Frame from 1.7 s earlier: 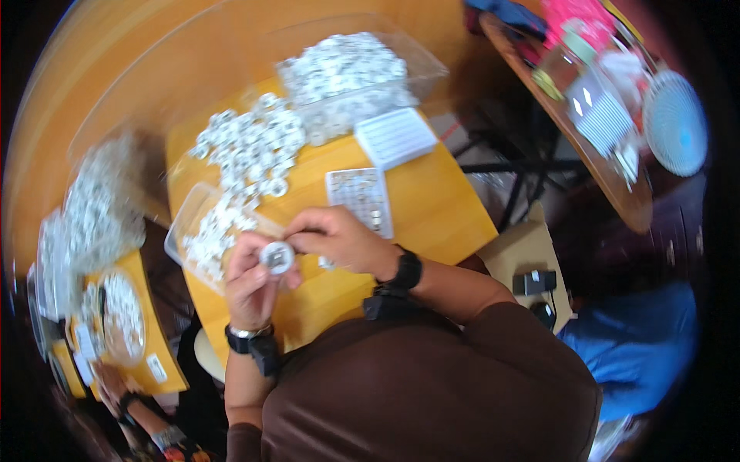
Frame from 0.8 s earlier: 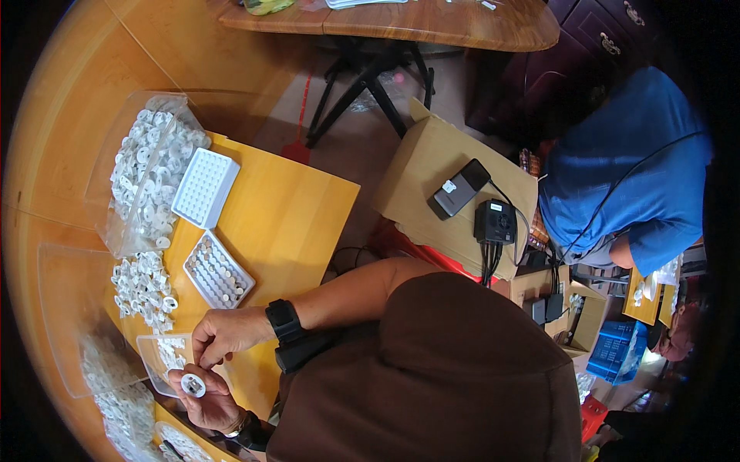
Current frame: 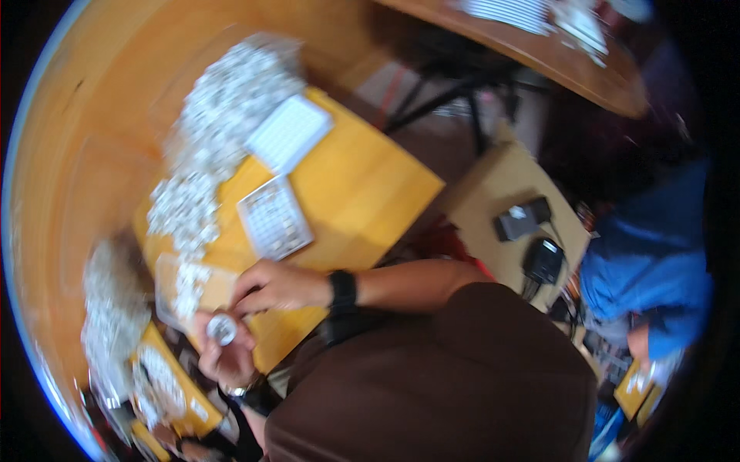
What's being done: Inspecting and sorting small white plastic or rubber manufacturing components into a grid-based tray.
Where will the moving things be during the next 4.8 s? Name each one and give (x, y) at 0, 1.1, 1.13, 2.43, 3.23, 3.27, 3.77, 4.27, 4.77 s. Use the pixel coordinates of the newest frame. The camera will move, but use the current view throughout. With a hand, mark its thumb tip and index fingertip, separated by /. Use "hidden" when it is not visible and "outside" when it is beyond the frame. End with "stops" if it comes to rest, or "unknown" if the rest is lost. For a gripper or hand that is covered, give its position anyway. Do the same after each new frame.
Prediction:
round white plastic housing: (221, 330) (238, 330) (239, 330) (248, 335) (226, 362) (226, 363) (233, 356) stops
left hand: (206, 342)/(211, 320) (238, 341)/(234, 322) (239, 341)/(234, 322) (247, 346)/(242, 331) (222, 373)/(225, 360) (222, 373)/(225, 359) (227, 367)/(231, 352) stops
right hand: (239, 312)/(236, 313) (249, 320)/(245, 322) (250, 321)/(246, 322) (250, 329)/(253, 327) (229, 248)/(228, 241) (228, 240)/(227, 233) (277, 134)/(276, 130) (292, 138)/(290, 130) (294, 108)/(297, 103)

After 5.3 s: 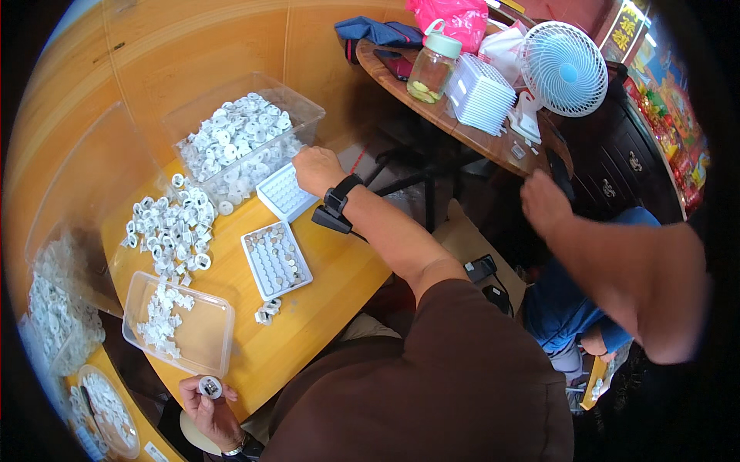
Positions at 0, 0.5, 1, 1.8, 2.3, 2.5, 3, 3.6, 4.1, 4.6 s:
round white plastic housing: (209, 388) (205, 383) (202, 387) (171, 361) (172, 336) (173, 336) (174, 333) (174, 333) (152, 337) (141, 339)
round white plastic housing: (202, 261) (202, 261) (202, 261) (202, 261) (202, 258) (208, 258) (217, 277) (217, 277) (217, 277) hidden
left hand: (203, 396)/(203, 382) (196, 394)/(197, 378) (196, 398)/(194, 379) (163, 376)/(168, 357) (161, 350)/(167, 330) (161, 347)/(168, 329) (162, 344)/(168, 326) (161, 344)/(167, 326) (141, 349)/(145, 330) (132, 353)/(131, 334)
right hand: (302, 169)/(303, 171) (305, 172)/(306, 174) (272, 172)/(277, 172) (218, 228)/(221, 227) (212, 254)/(206, 248) (216, 253)/(215, 248) (232, 253)/(230, 251) (275, 240)/(274, 234) (239, 244)/(235, 239) (194, 309)/(198, 308)

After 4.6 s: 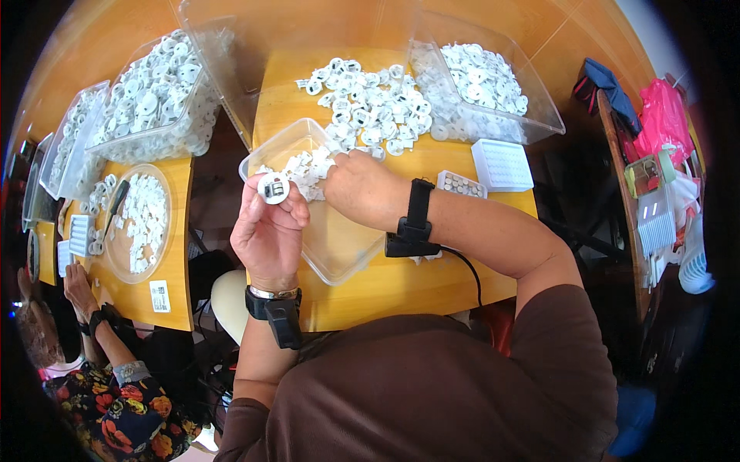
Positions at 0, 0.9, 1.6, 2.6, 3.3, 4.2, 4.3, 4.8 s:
round white plastic housing: (273, 188) (294, 191) (317, 208) (337, 208) (337, 210) (341, 203) (344, 202) (350, 202)
small white plastic cover: hidden (342, 183) (347, 206) (342, 211) (340, 214) hidden hidden hidden
left hand: (248, 195)/(261, 174) (270, 197)/(286, 180) (292, 209)/(313, 196) (316, 206)/(333, 196) (319, 207)/(334, 197) (338, 216)/(340, 184) stops
right hand: (344, 196)/(347, 197) (354, 186)/(348, 179) (347, 204)/(337, 197) (358, 204)/(341, 199) (353, 203)/(333, 197) (353, 197)/(354, 192) (356, 197)/(354, 190) (353, 208)/(351, 196)

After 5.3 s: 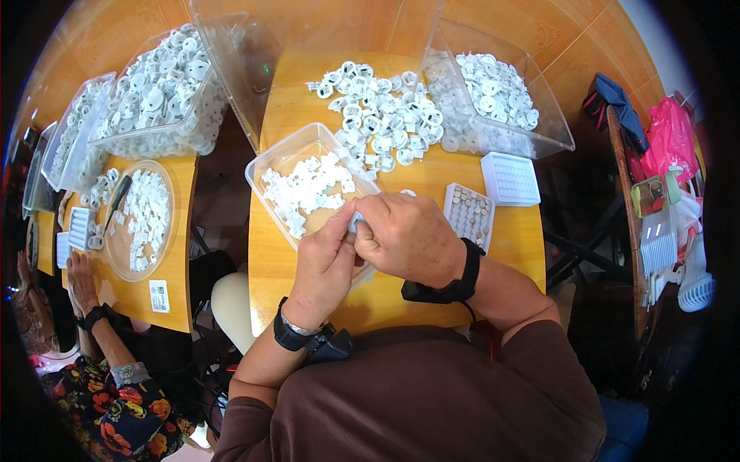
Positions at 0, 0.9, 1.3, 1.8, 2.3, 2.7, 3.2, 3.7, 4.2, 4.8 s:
round white plastic housing: (356, 219) (351, 239) hidden hidden hidden hidden hidden hidden hidden hidden
round white plastic housing: (407, 195) (407, 195) (407, 195) (409, 199) (402, 207) (402, 200) (344, 243) stops
left hand: (351, 234)/(358, 203) (340, 244)/(352, 215) (340, 234)/(332, 187) (343, 236)/(339, 192) (346, 236)/(346, 199) (350, 242)/(351, 206) (331, 244)/(336, 210) (322, 252)/(325, 211) (325, 253)/(329, 222) (330, 251)/(332, 221)
right hand: (364, 226)/(371, 217) (369, 244)/(366, 234) (553, 89)/(552, 77) (418, 191)/(417, 187) (413, 203)/(406, 199) (412, 203)/(408, 199) (373, 241)/(370, 241) (372, 242)/(375, 247) stops

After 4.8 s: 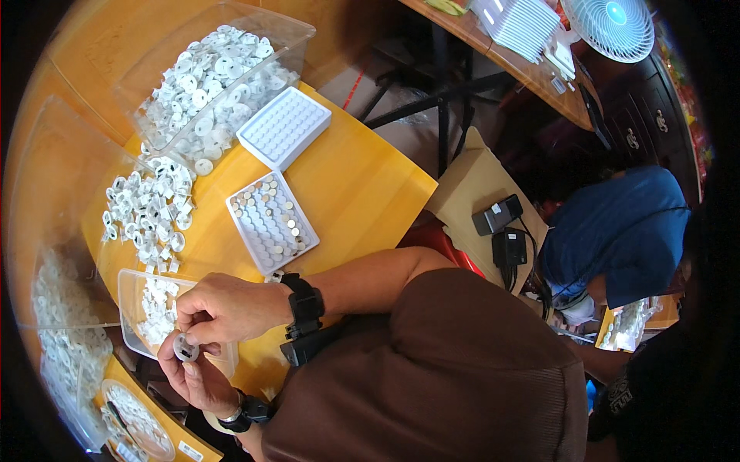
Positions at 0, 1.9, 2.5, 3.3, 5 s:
round white plastic housing: (186, 348) (206, 345) (222, 336) (263, 308) (256, 301)
silver button battery: hidden (262, 217) (234, 325) hidden hidden
left hand: (183, 368)/(177, 336) (200, 360)/(199, 321) (215, 345)/(222, 304) (249, 313)/(259, 295) (243, 314)/(245, 292)
right hand: (191, 340)/(200, 338) (274, 217)/(273, 214) (245, 317)/(235, 318) (273, 296)/(276, 289) (261, 291)/(268, 287)

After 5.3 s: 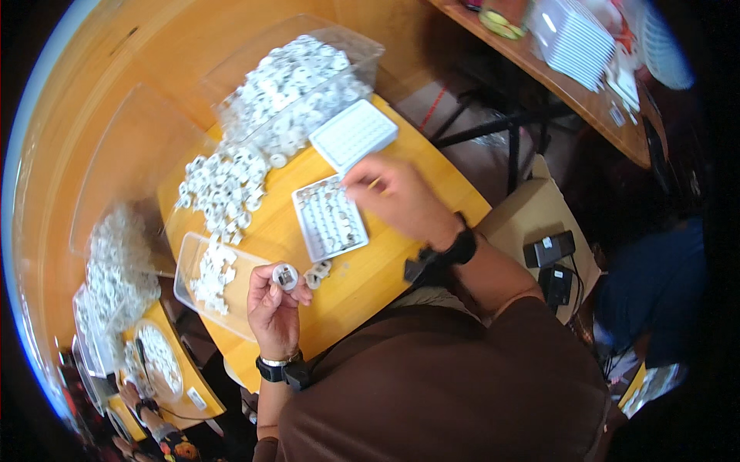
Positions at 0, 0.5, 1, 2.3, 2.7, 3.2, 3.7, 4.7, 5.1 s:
round white plastic housing: (284, 276) (255, 296) (258, 306) (282, 309) (283, 311) (265, 326) (233, 340) (235, 333) (241, 327)
small white plastic cover: hidden hidden hidden hidden hidden hidden hidden (236, 296) (255, 310)
silver button battery: hidden (322, 184) (309, 205) (283, 311) hidden hidden hidden hidden hidden
left hand: (272, 288)/(281, 271) (241, 308)/(251, 287) (246, 317)/(254, 296) (277, 319)/(283, 299) (277, 322)/(281, 303) (260, 335)/(262, 317) (224, 350)/(229, 332) (224, 343)/(233, 324) (227, 337)/(239, 319)
right hand: (350, 199)/(349, 194) (332, 183)/(333, 183) (318, 206)/(316, 204) (286, 303)/(290, 298) (284, 306)/(288, 299) (270, 306)/(269, 299) (234, 264)/(232, 262) (240, 293)/(239, 290) (253, 309)/(247, 307)

